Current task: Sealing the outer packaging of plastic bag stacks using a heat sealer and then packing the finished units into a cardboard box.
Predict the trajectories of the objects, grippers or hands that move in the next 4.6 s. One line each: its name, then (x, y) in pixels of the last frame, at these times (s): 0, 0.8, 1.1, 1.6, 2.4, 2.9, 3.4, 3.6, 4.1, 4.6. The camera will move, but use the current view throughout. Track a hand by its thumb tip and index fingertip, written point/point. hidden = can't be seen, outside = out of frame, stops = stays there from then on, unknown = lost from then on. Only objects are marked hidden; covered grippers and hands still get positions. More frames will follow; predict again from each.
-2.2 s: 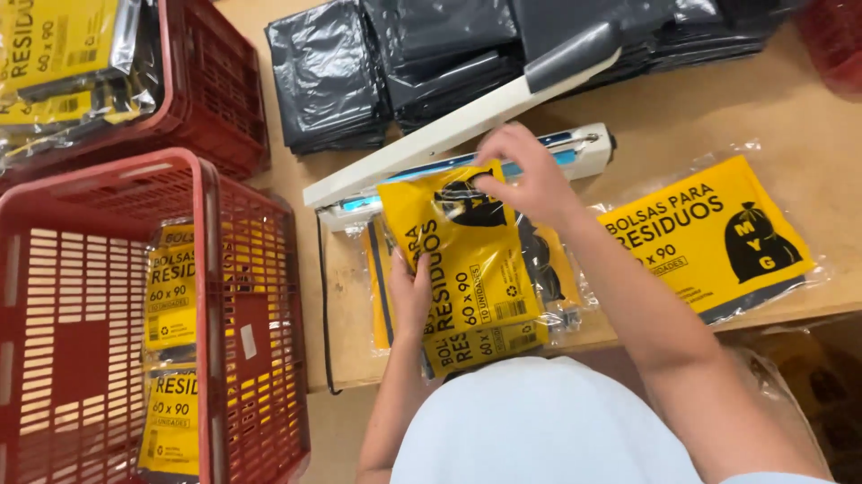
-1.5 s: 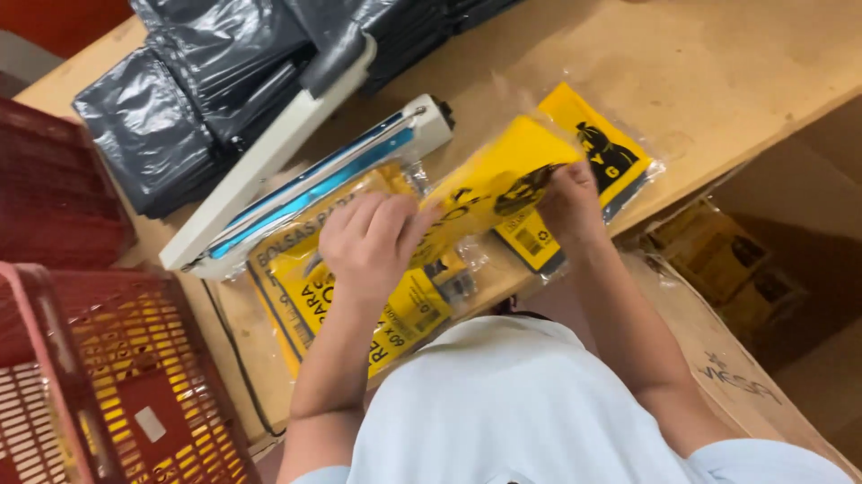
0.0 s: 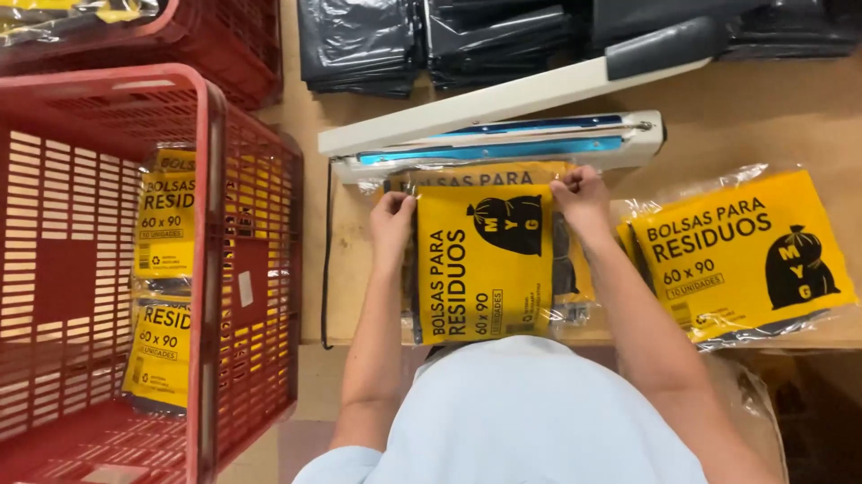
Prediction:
white heat sealer arm with black grip: (512, 97) (512, 97) (505, 109) (485, 133) (486, 132) (490, 130) (506, 100) (501, 113) stops
yellow 60x90 trash bag pack: (485, 261) (476, 232) (479, 231) (478, 237) (478, 235) (479, 233) (493, 249) (534, 269) (805, 266) (745, 250)
left hand: (415, 201)/(413, 198) (402, 163)/(404, 167) (398, 161)/(403, 164) (411, 181)/(409, 184) (420, 195)/(417, 202) (428, 188)/(410, 193) (435, 220)/(435, 214) (469, 228)/(466, 228) (650, 250)/(648, 236) (655, 226)/(641, 213)
right hand: (549, 184)/(559, 183) (539, 131)/(553, 134) (486, 76)/(521, 86) (479, 112)/(517, 120) (480, 117)/(517, 122) (481, 117)/(516, 120) (507, 165)/(506, 124) (569, 201)/(584, 209) outside (658, 271)/(708, 231)

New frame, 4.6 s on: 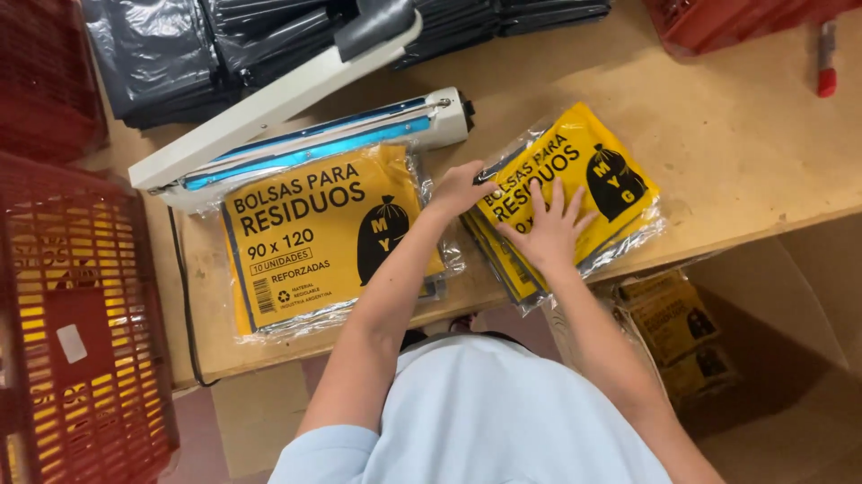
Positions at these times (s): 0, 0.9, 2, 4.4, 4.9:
yellow 60x90 trash bag pack: (566, 191) (564, 200) (612, 217) hidden hidden
yellow 60x90 trash bag pack: hidden hidden hidden (105, 278) (74, 285)
left hand: (496, 188)/(486, 179) (478, 183)/(470, 180) (555, 177)/(554, 176) (17, 281)/outside outside
right hand: (501, 226)/(534, 181) (499, 227)/(540, 190) (621, 250)/(608, 249) unknown

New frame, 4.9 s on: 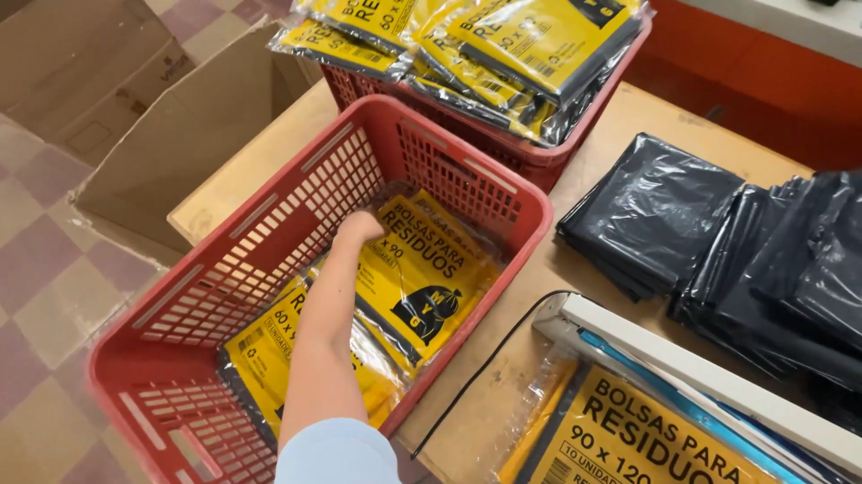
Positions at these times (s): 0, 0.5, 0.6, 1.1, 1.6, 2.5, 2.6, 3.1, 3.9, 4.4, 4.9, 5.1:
white heat sealer arm with black grip: (721, 379) (721, 379) (721, 379) (721, 379) (721, 379) (721, 379) (721, 379) (721, 379) (786, 408) (720, 395) stops
yellow 60x90 trash bag pack: (411, 278) (404, 267) (405, 262) (394, 237) outside outside outside (648, 483) (641, 475) (642, 483) outside outside
yellow 60x90 trash bag pack: hidden hidden hidden (445, 58) (582, 473) outside stops
left hand: (391, 236)/(383, 214) (385, 255)/(378, 236) (384, 249)/(375, 225) (340, 246)/(317, 226) outside (620, 422)/(605, 412) (608, 401)/(606, 398) (622, 353)/(617, 354) (613, 353)/(608, 354) (607, 356)/(606, 361) (610, 409)/(604, 415) (633, 420)/(620, 421)

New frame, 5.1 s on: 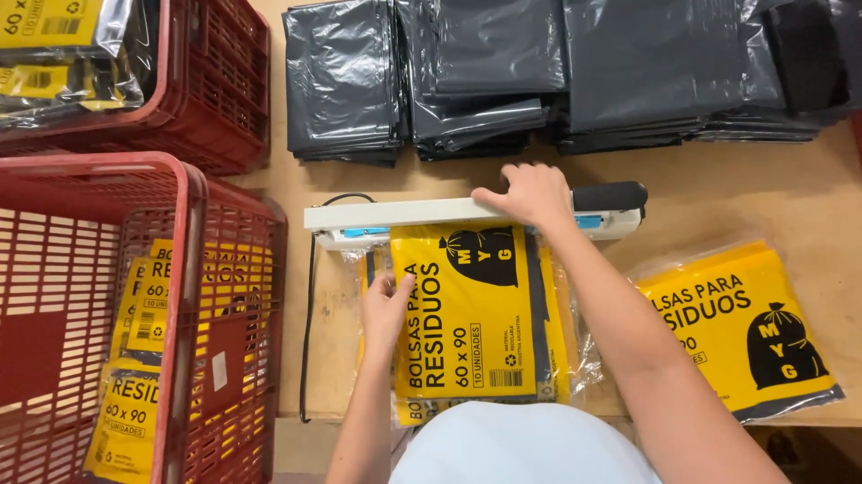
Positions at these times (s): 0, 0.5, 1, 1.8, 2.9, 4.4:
white heat sealer arm with black grip: (474, 210) (471, 209) (472, 208) (493, 206) stops
yellow 60x90 trash bag pack: (466, 311) (467, 311) (468, 314) (482, 332) (828, 331) (743, 342)
yellow 60x90 trash bag pack: (451, 407) (451, 407) (451, 407) (451, 407) (451, 407) (482, 334)
left hand: (414, 277)/(413, 283) (435, 283)/(411, 279) (436, 288)/(404, 280) (435, 331)/(438, 338) (706, 294)/(703, 306) (405, 272)/(406, 269)
right hand: (471, 192)/(507, 192) (471, 193)/(507, 196) (471, 194)/(506, 197) (559, 271)/(573, 235) outside (541, 253)/(559, 243)

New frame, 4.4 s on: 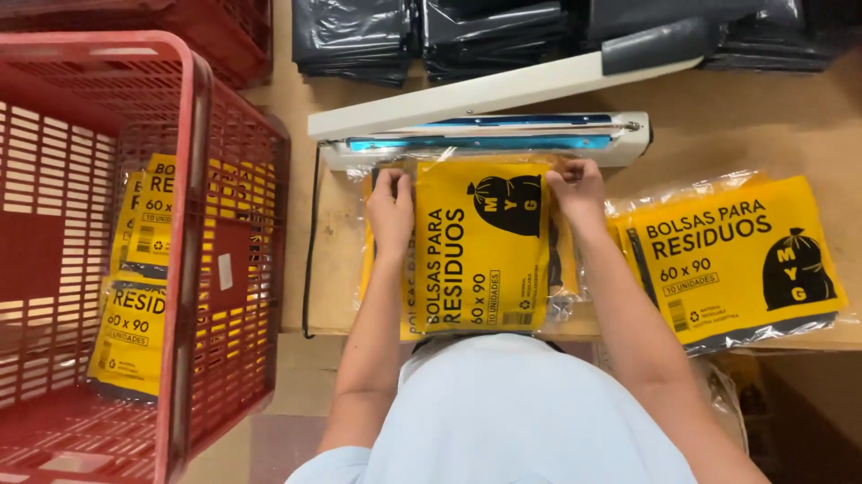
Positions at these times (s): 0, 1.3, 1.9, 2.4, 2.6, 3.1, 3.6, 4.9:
white heat sealer arm with black grip: (504, 90) (487, 106) (479, 119) (480, 121) (480, 121) (482, 116) (495, 90) (495, 90)
yellow 60x90 trash bag pack: (482, 245) (469, 221) (470, 225) (472, 220) (470, 219) (469, 220) (500, 219) (729, 259)
yellow 60x90 trash bag pack: hidden (451, 316) (451, 316) (451, 316) (451, 316) (451, 316) (451, 316) (468, 263)
left hand: (408, 180)/(409, 179) (386, 147)/(391, 150) (430, 183)/(416, 191) (431, 177)/(414, 184) (432, 176)/(411, 181) (431, 185)/(409, 180) (451, 220)/(459, 209) (545, 203)/(540, 206)
right hand: (543, 175)/(561, 167) (477, 85)/(510, 100) (473, 103)/(507, 112) (473, 103)/(508, 113) (472, 102)/(508, 112) (476, 96)/(509, 101) (573, 200)/(598, 178) (798, 294)/outside

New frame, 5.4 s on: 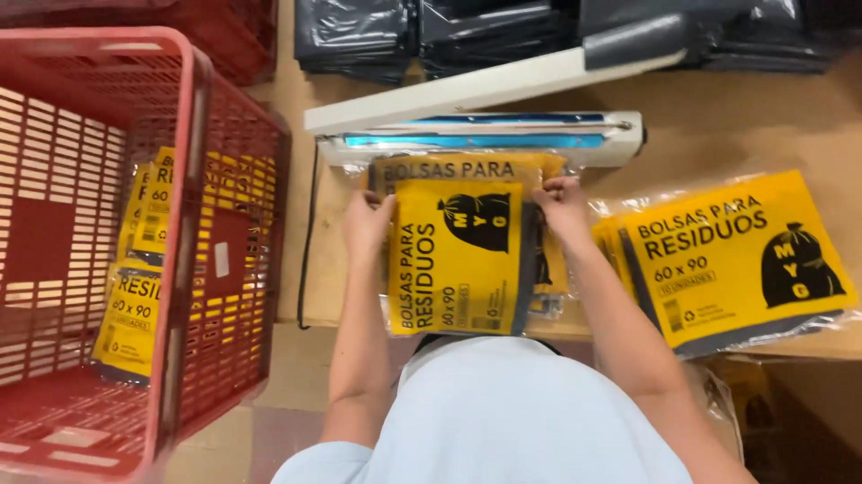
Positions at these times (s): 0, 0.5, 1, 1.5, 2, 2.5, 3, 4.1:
white heat sealer arm with black grip: (493, 83) (493, 83) (493, 83) (483, 79) (471, 110) (470, 111) (472, 110) (492, 90)
yellow 60x90 trash bag pack: (461, 258) (462, 257) (469, 222) (470, 223) (467, 227) (463, 227) (462, 226) (505, 224)
left hand: (395, 199)/(379, 200) (392, 199)/(389, 200) (388, 147)/(378, 152) (384, 146)/(377, 153) (384, 147)/(375, 150) (410, 178)/(401, 182) (419, 185)/(407, 196) (470, 213)/(472, 227)
right hand: (534, 190)/(543, 185) (527, 197)/(532, 196) (541, 142)/(548, 142) (477, 37)/(492, 44) (474, 94)/(506, 105) (470, 101)/(505, 109) (473, 103)/(506, 112) (542, 222)/(566, 188)

